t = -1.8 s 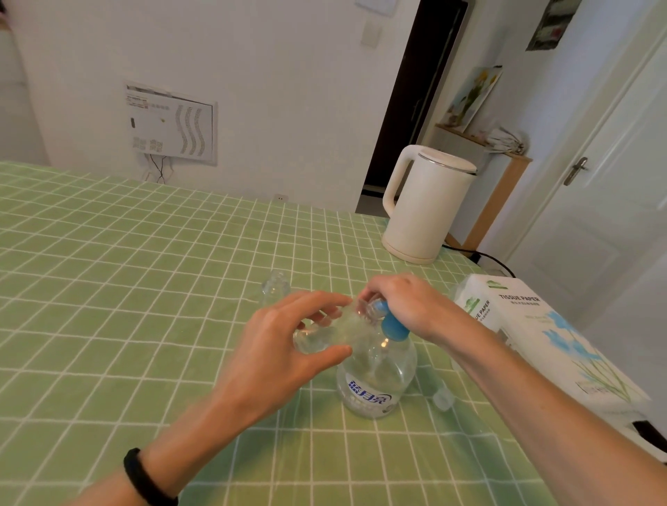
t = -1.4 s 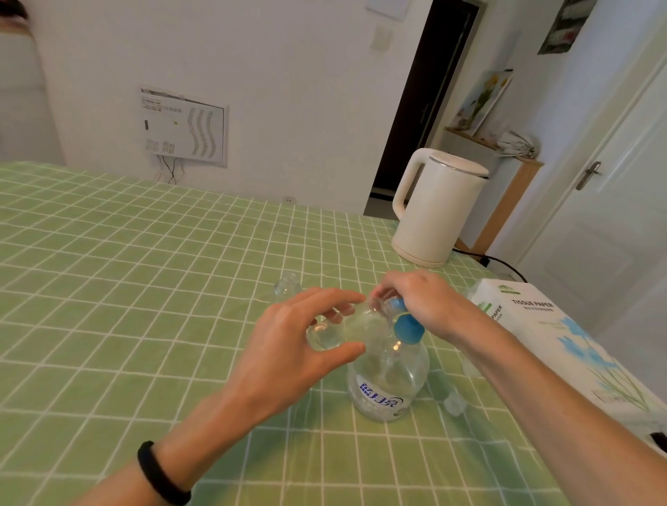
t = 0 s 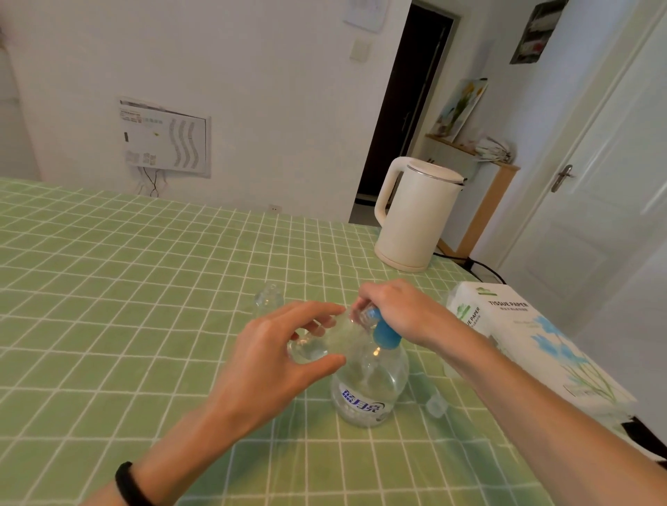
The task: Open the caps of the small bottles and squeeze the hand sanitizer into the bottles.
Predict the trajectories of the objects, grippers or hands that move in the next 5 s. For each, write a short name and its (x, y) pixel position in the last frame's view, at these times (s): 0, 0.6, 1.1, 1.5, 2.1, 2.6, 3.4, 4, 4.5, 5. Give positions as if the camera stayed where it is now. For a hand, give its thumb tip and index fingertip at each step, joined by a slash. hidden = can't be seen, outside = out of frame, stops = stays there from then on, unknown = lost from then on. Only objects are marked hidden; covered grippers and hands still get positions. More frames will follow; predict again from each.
right hand: (363, 287)/(366, 314) (361, 282)/(346, 308) (364, 278)/(349, 302) (362, 287)/(342, 314) (363, 290)/(361, 318) (360, 289)/(342, 320) (362, 284)/(355, 309) (363, 283)/(347, 308) (361, 291)/(363, 313) (363, 287)/(350, 316)

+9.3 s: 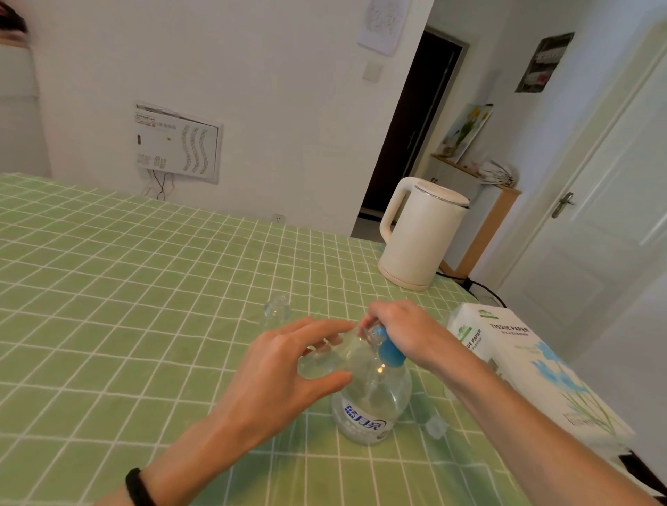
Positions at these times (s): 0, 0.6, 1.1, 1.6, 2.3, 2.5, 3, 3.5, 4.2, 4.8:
right hand: (370, 306)/(366, 334) (369, 305)/(360, 335) (368, 308)/(348, 330) (367, 301)/(345, 319) (367, 305)/(351, 321) (367, 298)/(359, 316) (370, 298)/(357, 321) (371, 304)/(364, 327) (370, 303)/(370, 322) (371, 306)/(361, 328)

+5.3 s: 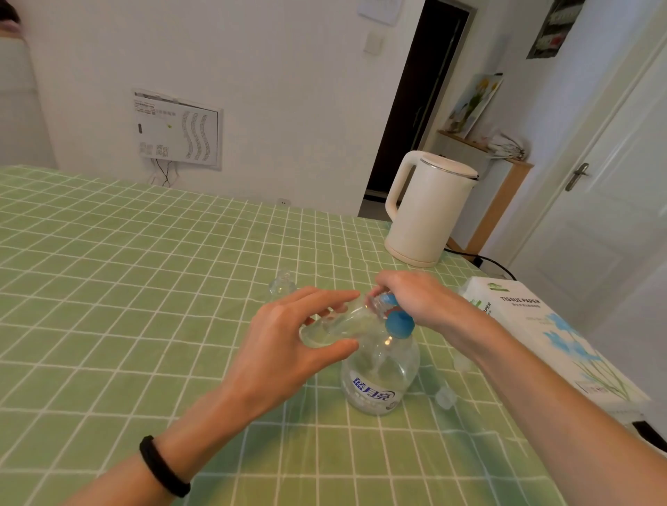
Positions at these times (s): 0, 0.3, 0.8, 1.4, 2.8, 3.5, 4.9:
right hand: (378, 280)/(376, 301) (378, 288)/(357, 307) (379, 286)/(356, 304) (378, 268)/(365, 247) (388, 262)/(381, 249) (384, 252)/(395, 232) (379, 266)/(377, 284)

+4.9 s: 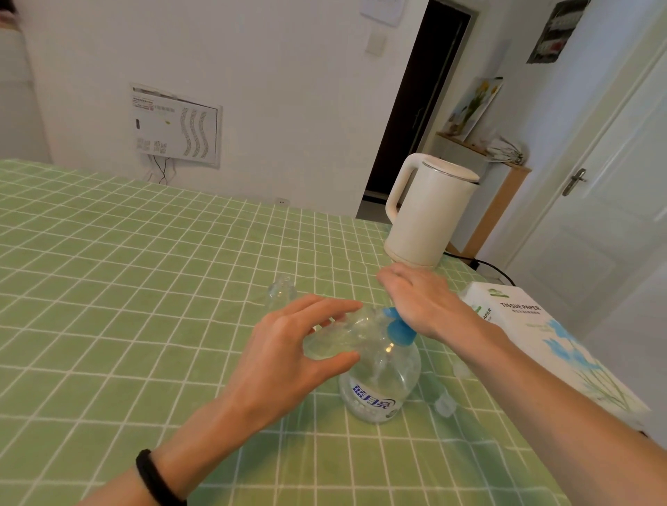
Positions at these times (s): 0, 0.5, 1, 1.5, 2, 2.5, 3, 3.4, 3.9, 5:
left hand: (358, 357)/(360, 303) (364, 356)/(364, 299) (367, 360)/(367, 299) (365, 364)/(369, 308) (370, 364)/(373, 305) (365, 365)/(367, 308) (363, 365)/(365, 307) (367, 360)/(367, 303) stops
right hand: (382, 270)/(381, 289) (384, 262)/(382, 283) (381, 260)/(382, 279) (385, 263)/(395, 293) (391, 271)/(391, 296) (387, 270)/(387, 291) (383, 274)/(383, 294) (388, 269)/(386, 294) (389, 268)/(381, 296) (385, 265)/(376, 260)

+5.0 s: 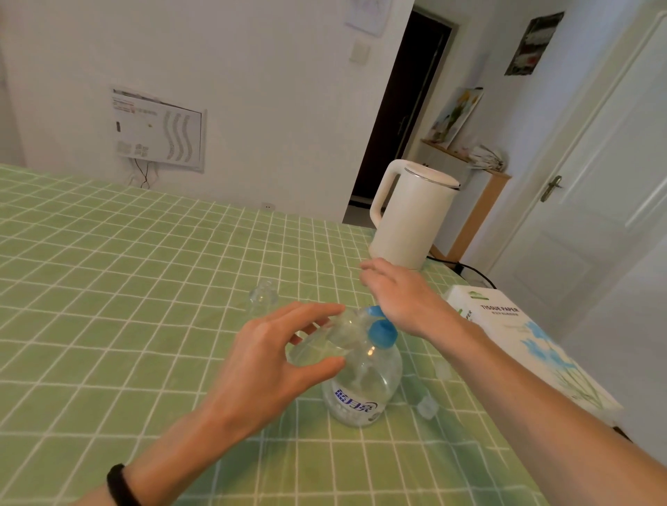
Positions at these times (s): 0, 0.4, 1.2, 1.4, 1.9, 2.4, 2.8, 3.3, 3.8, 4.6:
right hand: (365, 269)/(356, 265) (364, 275)/(362, 281) (369, 282)/(372, 313) (370, 277)/(365, 298) (366, 277)/(363, 271) (363, 275)/(375, 253) (359, 269)/(370, 249) (363, 267)/(366, 255) (362, 268)/(354, 284) (366, 272)/(362, 270)

